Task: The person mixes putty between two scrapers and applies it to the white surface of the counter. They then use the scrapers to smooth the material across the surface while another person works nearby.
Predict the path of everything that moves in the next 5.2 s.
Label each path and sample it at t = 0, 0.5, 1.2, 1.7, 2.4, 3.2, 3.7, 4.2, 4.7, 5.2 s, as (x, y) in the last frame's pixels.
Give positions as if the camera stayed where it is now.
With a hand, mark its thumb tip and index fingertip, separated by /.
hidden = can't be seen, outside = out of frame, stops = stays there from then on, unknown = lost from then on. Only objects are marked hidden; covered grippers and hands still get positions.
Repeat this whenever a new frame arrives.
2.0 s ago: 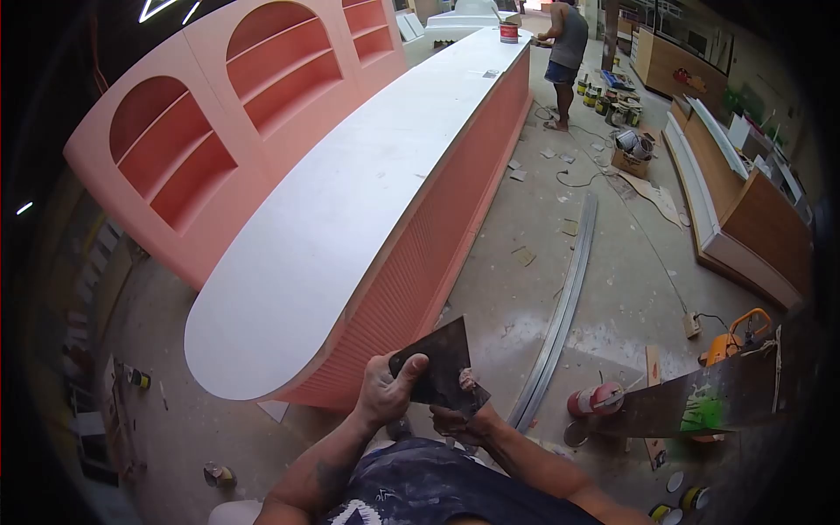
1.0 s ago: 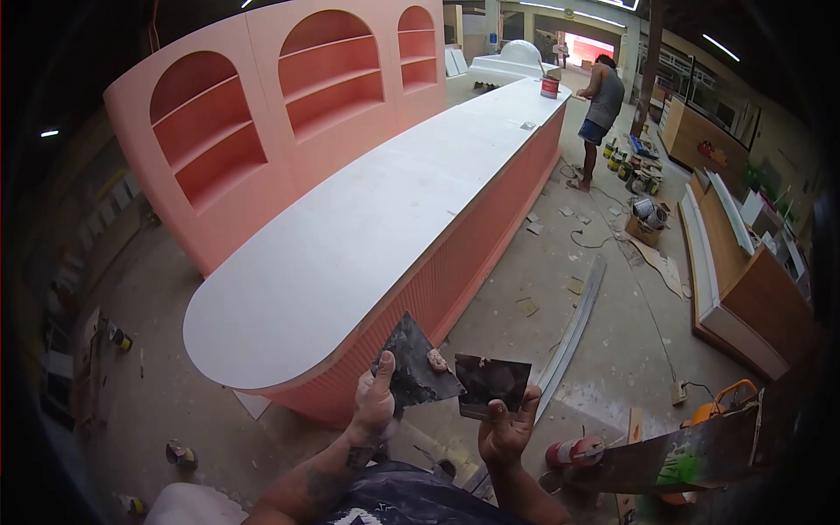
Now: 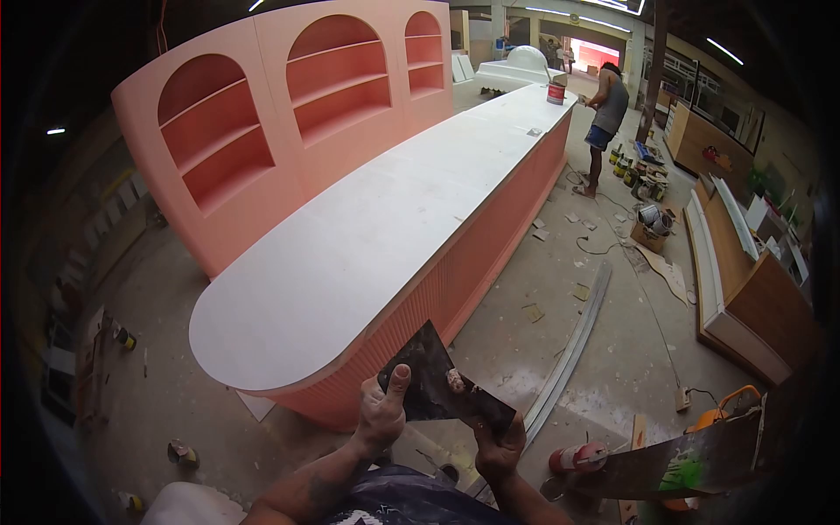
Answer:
large dark metal scraper: (424, 377) (425, 373) (429, 377) (429, 374) (436, 386) (448, 425) (424, 408) (430, 402) (351, 374) (320, 349)
small metal scraper: (488, 411) (486, 409) (486, 408) (473, 405) (483, 431) (483, 439) (477, 439) (454, 439) (425, 379) (356, 362)
left hand: (403, 368)/(424, 376) (410, 365)/(428, 367) (413, 371)/(431, 371) (414, 365)/(429, 372) (434, 396)/(430, 383) (454, 441)/(444, 442) (406, 395)/(425, 410) (422, 411)/(421, 430) (333, 363)/(349, 381) (296, 338)/(314, 335)
right hand: (472, 420)/(488, 402) (474, 418)/(485, 400) (476, 420)/(479, 398) (475, 419)/(476, 397) (493, 427)/(488, 419) (495, 432)/(487, 422) (487, 436)/(483, 426) (463, 432)/(460, 422) (437, 388)/(440, 371) (353, 381)/(355, 355)

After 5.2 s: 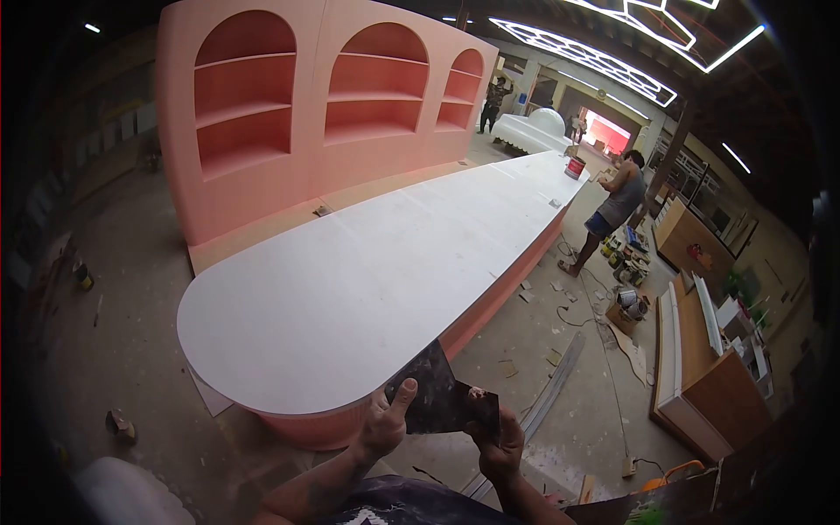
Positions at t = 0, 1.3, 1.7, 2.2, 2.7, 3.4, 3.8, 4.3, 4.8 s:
large dark metal scraper: (430, 392) (471, 402) (473, 404) (458, 393) (469, 396) (448, 448) (447, 454) (475, 464) (471, 447)
small metal scraper: (478, 409) (506, 417) (509, 419) (525, 411) (497, 433) (502, 427) (493, 454) (490, 464) (493, 463)
left hand: (412, 381)/(413, 375) (460, 387)/(466, 408) (464, 393)/(463, 412) (445, 382)/(440, 408) (462, 399)/(449, 423) (452, 449)/(441, 448) (444, 457)/(437, 458) (466, 474)/(472, 460) (467, 454)/(468, 446)
right hand: (468, 427)/(481, 403) (491, 437)/(498, 408) (492, 437)/(499, 412) (528, 418)/(529, 406) (506, 430)/(500, 422) (514, 422)/(508, 414) (499, 449)/(495, 448) (492, 464)/(489, 457) (495, 463)/(490, 456)

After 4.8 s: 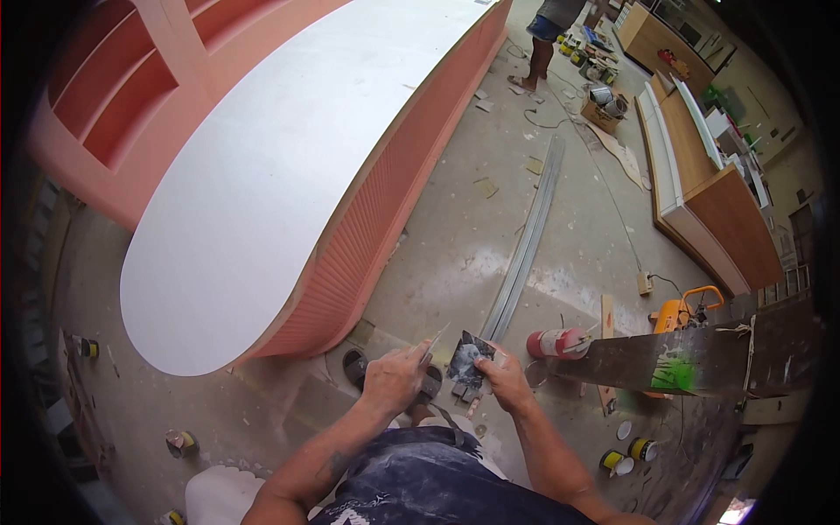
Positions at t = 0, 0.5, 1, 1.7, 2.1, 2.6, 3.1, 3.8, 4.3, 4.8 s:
large dark metal scraper: (432, 346) (422, 367) (424, 376) (467, 374) (445, 365) (455, 354) (421, 363) (409, 382) (428, 395) (429, 356)
small metal scraper: (471, 358) (462, 366) (504, 332) (498, 375) (499, 364) (466, 381) (466, 374) (452, 380) (492, 334) (477, 345)
left hand: (428, 359)/(427, 345) (412, 354)/(413, 364) (411, 363)/(409, 374) (466, 389)/(456, 378) (446, 375)/(434, 365) (451, 377)/(454, 359) (404, 351)/(407, 355) (404, 356)/(424, 366) (418, 360)/(425, 374) (407, 343)/(406, 341)
right hand: (473, 360)/(466, 347) (465, 367)/(456, 344) (509, 338)/(507, 321) (506, 365)/(490, 353) (509, 360)/(502, 346) (469, 375)/(456, 361) (479, 387)/(468, 364) (452, 409)/(463, 396) (483, 341)/(488, 317) (485, 324)/(468, 327)

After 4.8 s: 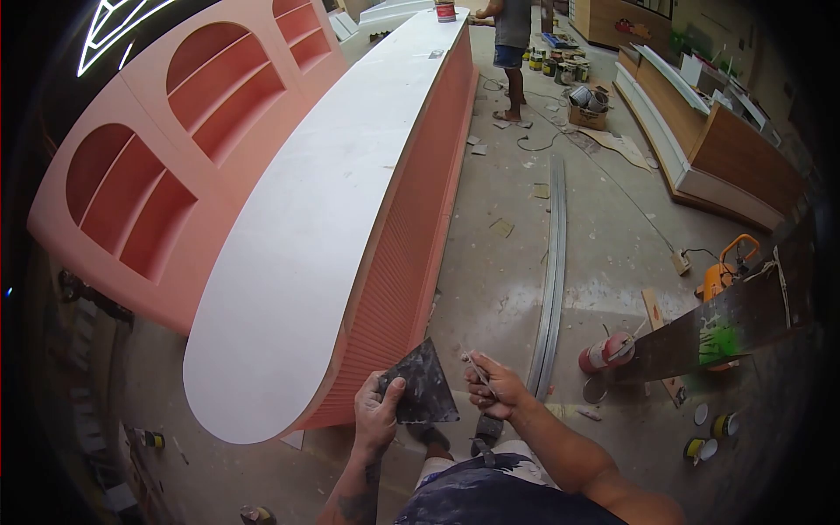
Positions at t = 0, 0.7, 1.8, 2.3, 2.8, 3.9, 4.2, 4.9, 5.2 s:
large dark metal scraper: (421, 387) (436, 386) (414, 388) (412, 390) (422, 393) (434, 372) (485, 355) (456, 237) (434, 174)
small metal scraper: (478, 374) (472, 405) (480, 359) (480, 371) (496, 359) (521, 361) (505, 386) (517, 215) (467, 193)
left hand: (400, 379)/(403, 378) (419, 375)/(413, 385) (401, 383)/(396, 383) (405, 389)/(398, 388) (408, 385)/(401, 386) (406, 358)/(413, 366) (458, 337)/(456, 343) (435, 218)/(437, 230) (415, 162)/(420, 179)
right hand: (480, 355)/(467, 361) (447, 390)/(430, 406) (484, 353)/(479, 351) (487, 364)/(481, 365) (513, 344)/(507, 348) (527, 359)/(523, 348) (514, 401)/(499, 385) (526, 205)/(526, 196) (462, 189)/(448, 190)

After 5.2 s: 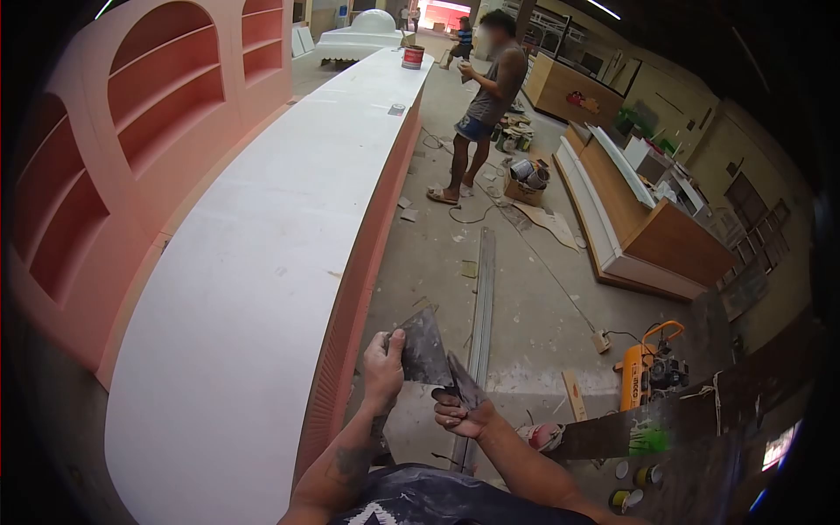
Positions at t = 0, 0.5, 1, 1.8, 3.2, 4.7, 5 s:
large dark metal scraper: (423, 349) (444, 322) (469, 290) (447, 296) (306, 196) (294, 222) (301, 205)
small metal scraper: (465, 382) (471, 329) (493, 272) (490, 280) (405, 166) (355, 182) (356, 171)
left hand: (401, 331)/(401, 346) (432, 302)/(422, 315) (457, 274)/(453, 286) (432, 285)/(435, 299) (291, 185)/(299, 190) (274, 217)/(279, 221) (282, 203)/(289, 213)
right hand: (456, 372)/(442, 377) (476, 320)/(465, 326) (498, 262)/(500, 259) (500, 274)/(493, 270) (407, 160)/(405, 163) (353, 175)/(353, 176) (358, 167)/(356, 167)

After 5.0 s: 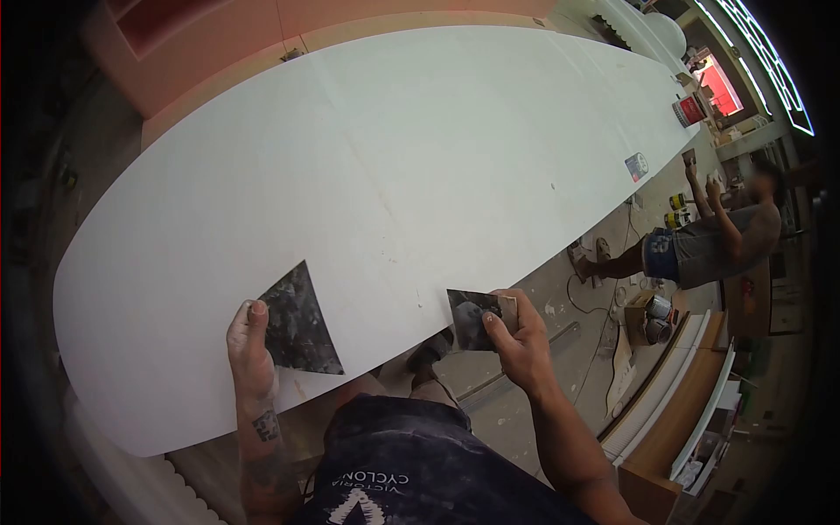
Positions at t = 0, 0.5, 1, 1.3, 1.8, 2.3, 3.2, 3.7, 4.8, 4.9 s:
large dark metal scraper: (299, 323) (298, 327) (294, 331) (421, 347) (552, 375) (560, 393) (564, 352) (553, 359) (591, 387) (587, 375)
small metal scraper: (478, 319) (447, 375) (439, 405) (572, 358) (578, 378) (629, 369) (560, 455) (568, 475) (623, 480) (618, 477)
left hand: (258, 299)/(263, 326) (257, 301)/(265, 325) (256, 311)/(267, 319) (400, 336)/(402, 322) (549, 350)/(554, 347) (561, 389)/(548, 375) (560, 351)/(568, 364) (535, 368)/(545, 377) (601, 386)/(579, 352) (595, 372)/(582, 337)
right hand: (488, 317)/(488, 302) (471, 354)/(448, 347) (454, 393)/(438, 380) (580, 372)/(590, 350) (574, 414)/(584, 389) (607, 409)/(632, 376) (523, 487)/(553, 492) (535, 496)/(562, 513) (602, 480)/(640, 485) (595, 479)/(634, 481)

